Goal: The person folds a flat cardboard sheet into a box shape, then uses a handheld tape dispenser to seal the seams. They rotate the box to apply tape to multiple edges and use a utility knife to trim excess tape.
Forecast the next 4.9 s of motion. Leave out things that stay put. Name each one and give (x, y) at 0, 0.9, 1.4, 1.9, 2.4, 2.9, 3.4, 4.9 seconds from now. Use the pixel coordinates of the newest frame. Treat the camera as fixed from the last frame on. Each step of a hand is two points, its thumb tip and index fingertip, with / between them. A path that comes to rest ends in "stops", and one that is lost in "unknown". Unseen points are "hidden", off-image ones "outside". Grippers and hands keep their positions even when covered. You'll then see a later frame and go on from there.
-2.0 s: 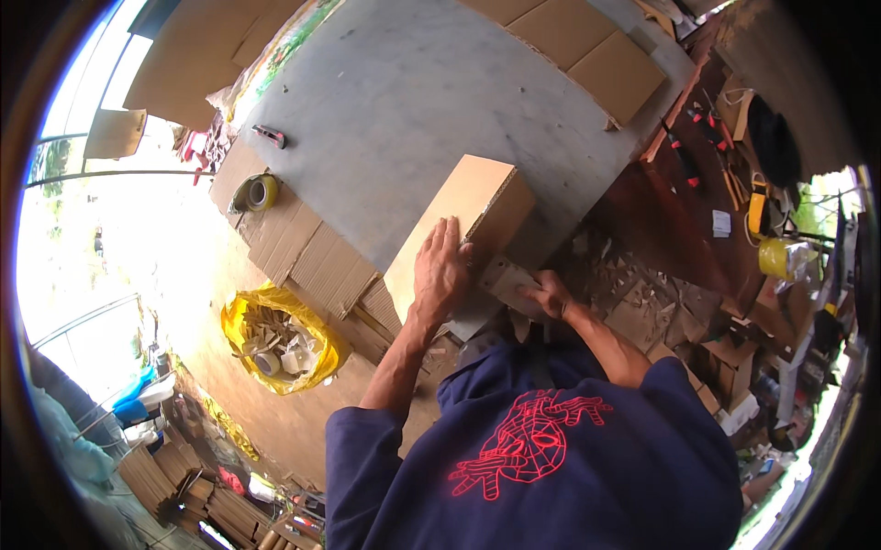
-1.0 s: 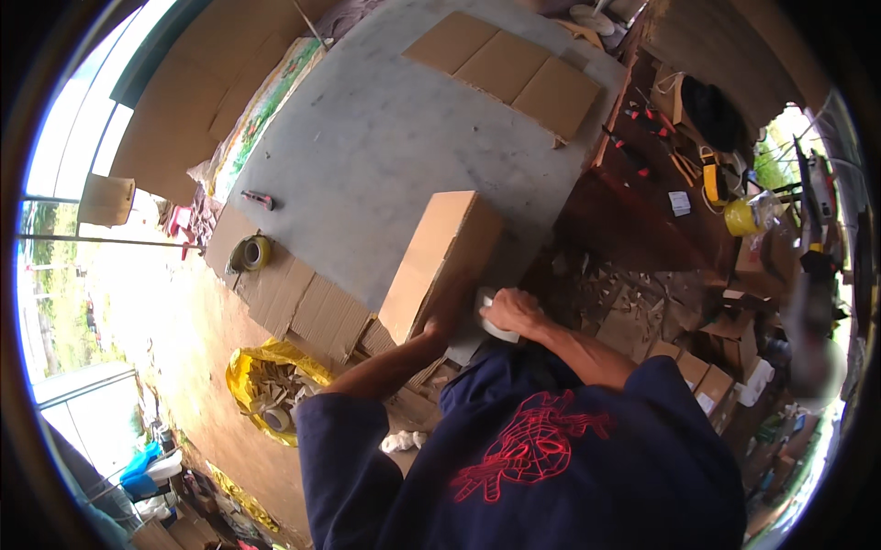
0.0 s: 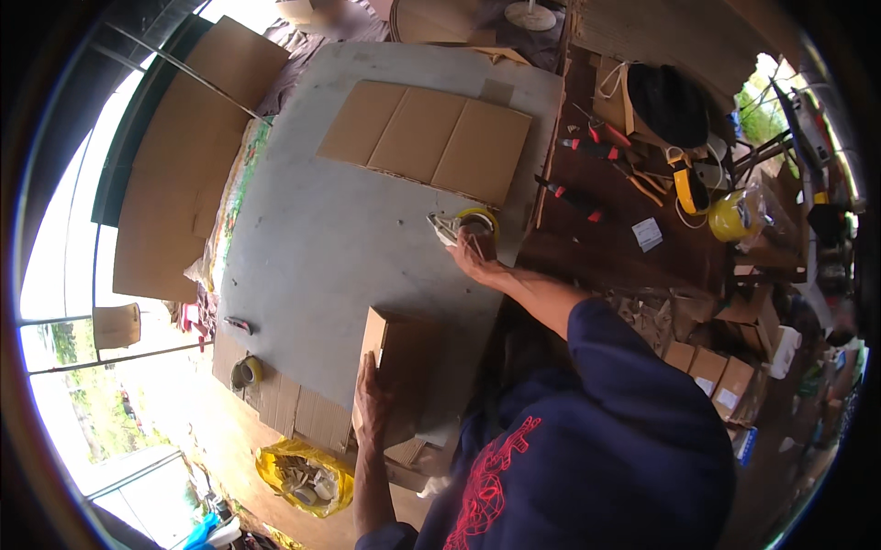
triangular cardboard box: (399, 371) (404, 369) (388, 377) (386, 379) (390, 373) (392, 370) (398, 372) (381, 368)
red and black utility knife: (570, 198) (569, 195) (457, 323) (415, 347) (413, 339) (548, 237) (454, 304) (407, 335)
left hand: (388, 380)/(371, 353) (385, 363)/(368, 352) (398, 353)/(381, 342) (402, 343)/(392, 350) (409, 339)/(398, 343) (409, 338)/(399, 347) (388, 441)/(372, 446) (389, 344)/(377, 335)
right hand: (449, 250)/(466, 237) (569, 209)/(578, 197) (463, 331)/(460, 318) (432, 348)/(433, 338) (434, 335)/(438, 320) (548, 243)/(556, 235) (457, 322)/(456, 310) (421, 341)/(414, 332)

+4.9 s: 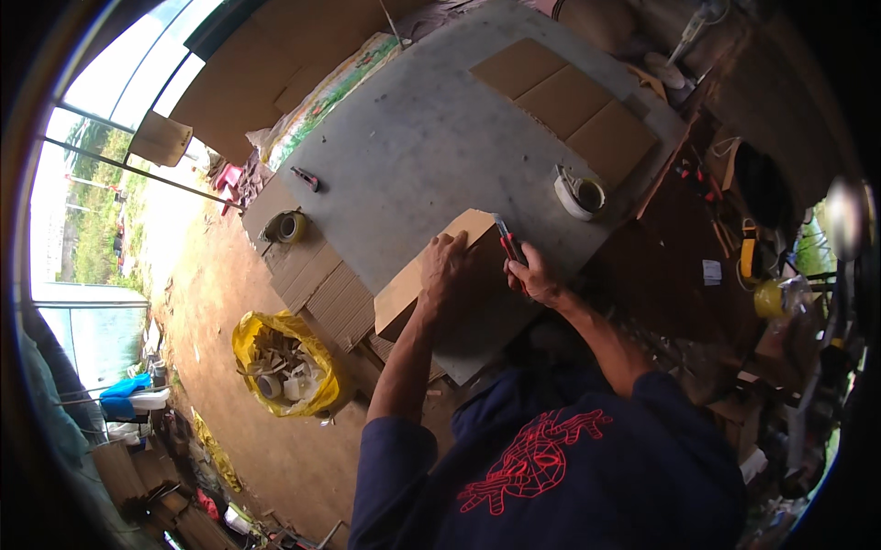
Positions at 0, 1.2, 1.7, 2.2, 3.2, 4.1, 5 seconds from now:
triangular cardboard box: (440, 279) (440, 279) (443, 277) (446, 283) (437, 277) (436, 278) (428, 292)
red and black utility knife: (509, 243) (496, 243) (541, 228) (532, 262) (497, 237) (535, 208) (687, 225)
left hand: (475, 251)/(464, 239) (475, 251)/(464, 243) (472, 256)/(463, 246) (408, 337)/(391, 341) (382, 308)/(380, 301) (380, 316)/(379, 307) (511, 276)/(499, 272)
right hand: (510, 260)/(504, 251) (512, 263)/(515, 240) (559, 234)/(566, 222) (521, 264)/(525, 253) (499, 250)/(507, 247) (555, 223)/(567, 218) (659, 217)/(666, 202)

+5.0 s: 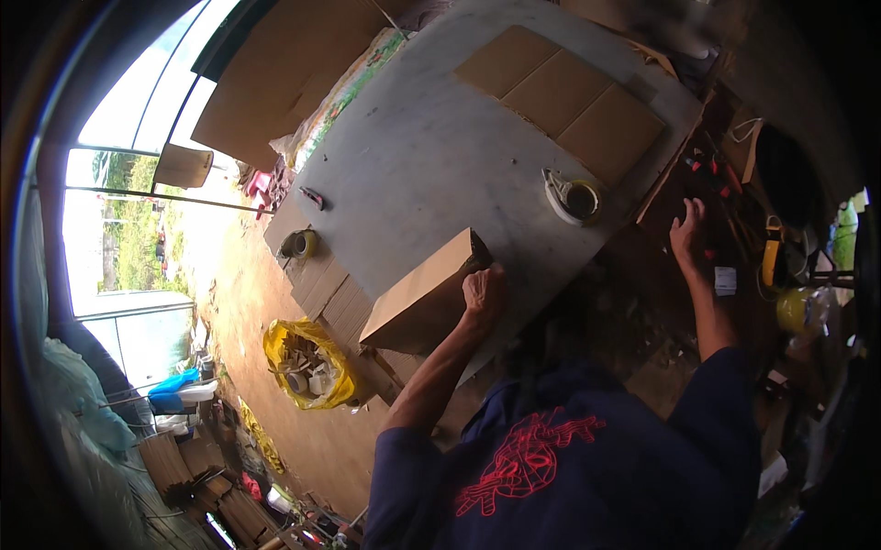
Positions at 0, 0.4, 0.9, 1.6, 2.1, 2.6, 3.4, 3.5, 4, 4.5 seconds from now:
triangular cardboard box: (427, 296) (386, 319) (400, 294) (405, 299) (415, 293) (425, 291) (443, 288) (445, 290) (417, 302) (420, 299)
left hand: (507, 283)/(495, 279) (375, 325)/(364, 340) (360, 293)/(353, 275) (365, 294)/(362, 274) (371, 291)/(369, 270) (375, 269)/(381, 254) (398, 258)/(404, 233) (406, 261)/(407, 232) (393, 262)/(392, 241) (390, 253)/(402, 258)
right hand: (681, 218)/(689, 201) (527, 219)/(522, 213) (386, 250)/(380, 253) (393, 257)/(390, 242) (406, 255)/(401, 248) (421, 257)/(419, 245) (448, 246)/(438, 231) (456, 242)/(445, 227) (432, 285)/(426, 256) (433, 287)/(434, 257)

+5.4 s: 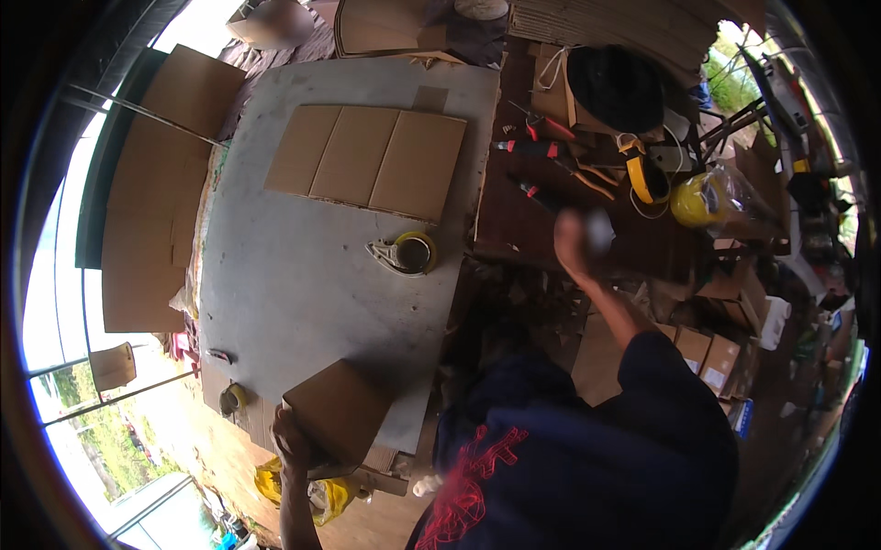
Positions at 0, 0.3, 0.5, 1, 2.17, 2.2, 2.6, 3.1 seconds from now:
triangular cardboard box: (335, 412) (335, 414) (336, 411) (331, 422) (324, 446) (324, 446) (312, 438) (312, 438)
white handheld tape dispenser: (403, 253) (403, 253) (403, 253) (405, 254) (292, 424) (289, 424) (268, 432) (298, 439)
left hand: (282, 406)/(296, 404) (282, 412)/(294, 407) (285, 409)/(298, 405) (287, 405)/(297, 398) (280, 402)/(282, 399) (277, 400)/(280, 398) (253, 380)/(260, 379) (297, 390)/(305, 392)
right hand: (557, 225)/(556, 222) (563, 196)/(562, 195) (504, 223)/(505, 219) (401, 272)/(408, 254) (325, 430)/(324, 403) (320, 431)/(325, 405) (273, 416)/(305, 421) (304, 419)/(335, 427)

